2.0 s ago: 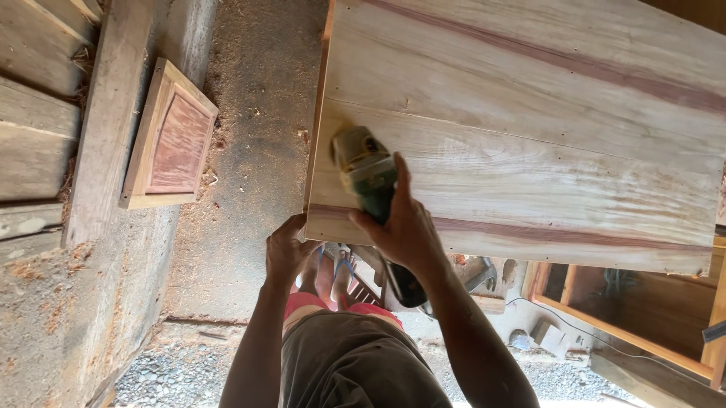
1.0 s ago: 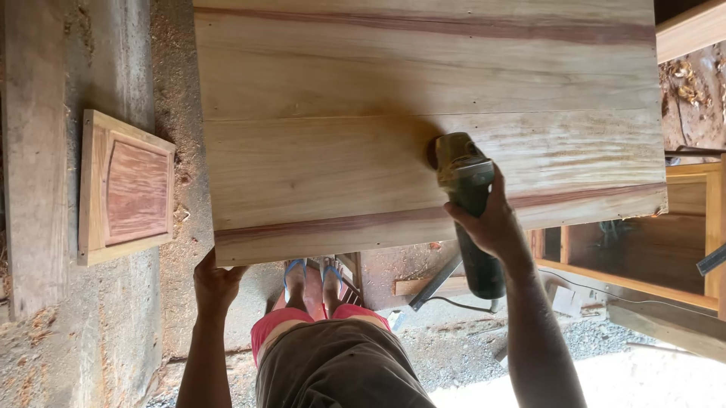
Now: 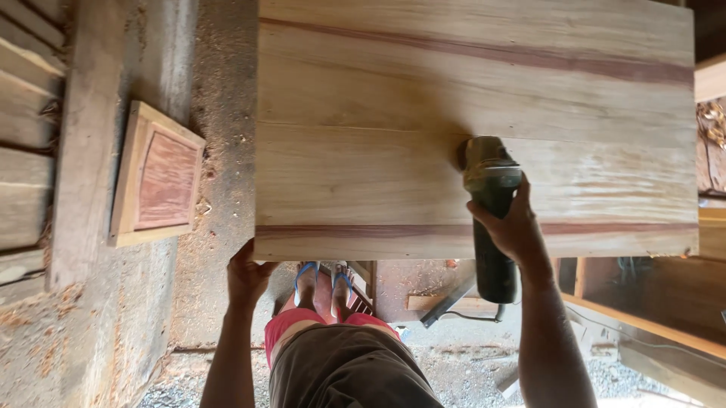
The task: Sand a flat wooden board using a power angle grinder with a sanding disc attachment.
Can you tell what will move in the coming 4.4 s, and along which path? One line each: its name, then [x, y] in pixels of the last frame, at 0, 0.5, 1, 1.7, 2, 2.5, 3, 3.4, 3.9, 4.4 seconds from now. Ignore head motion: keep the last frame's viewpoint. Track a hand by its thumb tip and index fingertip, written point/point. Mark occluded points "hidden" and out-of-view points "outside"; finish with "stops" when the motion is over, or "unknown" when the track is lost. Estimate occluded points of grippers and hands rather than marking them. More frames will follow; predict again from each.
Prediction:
green angle grinder: [493, 211] [362, 206] [312, 175] [420, 176] [473, 181] [548, 189] [566, 184] [505, 185] [425, 188] [328, 178]
right hand: [472, 206]/[521, 169] [340, 210]/[383, 150] [286, 181]/[333, 118] [396, 175]/[446, 124] [450, 178]/[501, 134] [525, 184]/[575, 148] [548, 177]/[590, 155] [483, 178]/[529, 145] [402, 185]/[455, 139] [307, 183]/[358, 124]

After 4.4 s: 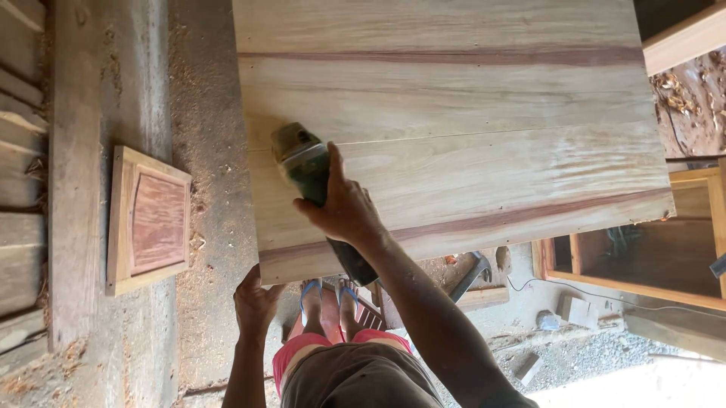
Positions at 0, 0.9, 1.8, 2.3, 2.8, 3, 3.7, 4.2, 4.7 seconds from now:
green angle grinder: [321, 194] [422, 185] [467, 175] [395, 184] [323, 195] [359, 193] [431, 184] [493, 168] [437, 171]
right hand: [301, 202]/[342, 140] [399, 189]/[437, 135] [447, 174]/[481, 136] [372, 186]/[410, 137] [301, 203]/[339, 141] [337, 201]/[380, 142] [410, 185]/[451, 135] [472, 167]/[509, 134] [415, 171]/[456, 127]

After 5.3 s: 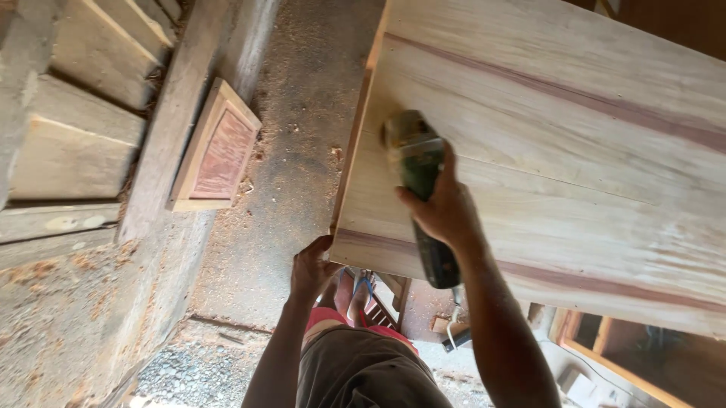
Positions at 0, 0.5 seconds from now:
green angle grinder: [423, 189] [479, 220]
right hand: [401, 191]/[453, 138] [456, 221]/[516, 176]

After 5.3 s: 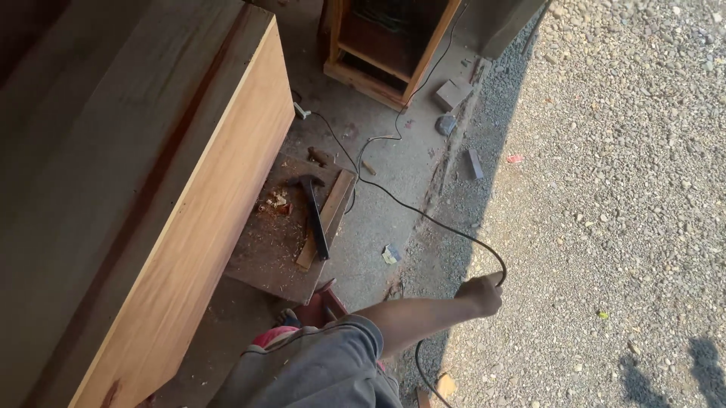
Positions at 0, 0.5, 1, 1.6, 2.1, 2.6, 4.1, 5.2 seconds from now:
green angle grinder: hidden hidden [354, 270] [95, 376] [119, 356] [85, 387] [74, 389] [92, 376]
left hand: [496, 289]/[499, 272] [270, 146]/[270, 130] [203, 307]/[205, 271] [72, 374]/[78, 354] [93, 371]/outside [90, 361]/[14, 369] [98, 370]/[20, 373] [92, 362]/[44, 349]

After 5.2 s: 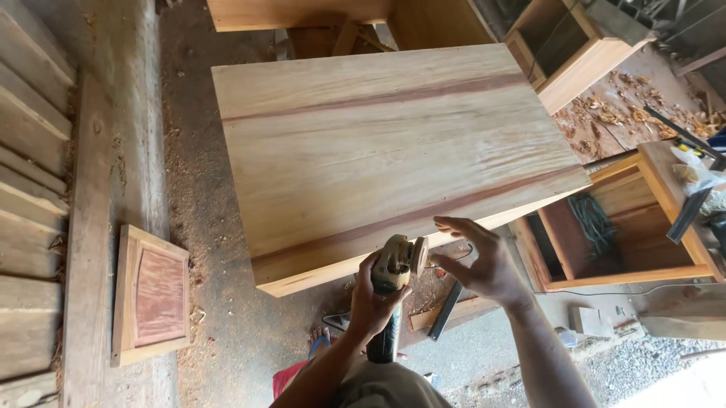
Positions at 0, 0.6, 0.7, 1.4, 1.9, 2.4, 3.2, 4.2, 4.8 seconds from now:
green angle grinder: [388, 292] [386, 294] [386, 294] [381, 291] [414, 266] [437, 237] hidden [358, 87] [350, 81]
left hand: [408, 288]/[379, 252] [403, 291]/[377, 254] [403, 291]/[376, 254] [401, 288]/[373, 253] [421, 280]/[377, 234] [427, 314]/[393, 267] [257, 187]/[209, 183] [260, 178]/[239, 179] [259, 178]/[238, 179]
right hand: [435, 255]/[439, 220] [423, 291]/[431, 233] [425, 296]/[428, 243] [411, 279]/[414, 228] [408, 283]/[412, 261] [430, 244]/[432, 224] unknown

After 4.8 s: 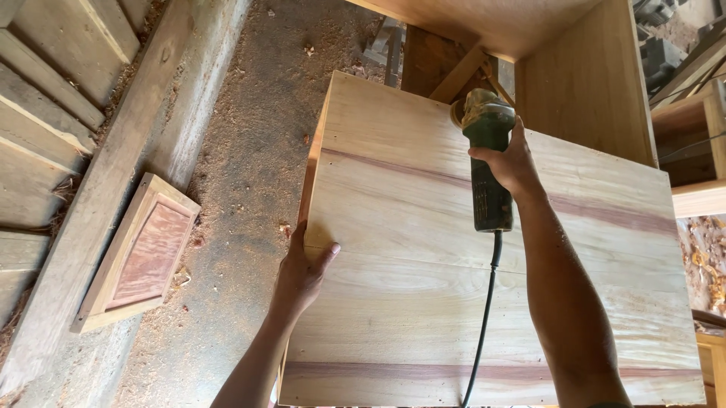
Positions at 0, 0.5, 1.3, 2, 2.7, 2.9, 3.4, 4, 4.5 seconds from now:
green angle grinder: [489, 156] [475, 154] [411, 132] [376, 117] [390, 127] [370, 119] [435, 139] [540, 171] [466, 146]
right hand: [471, 154]/[511, 113] [458, 152]/[497, 112] [393, 135]/[436, 84] [354, 118]/[400, 64] [369, 127]/[413, 73] [350, 124]/[395, 67] [415, 134]/[464, 90] [523, 161]/[568, 132] [449, 142]/[499, 100]

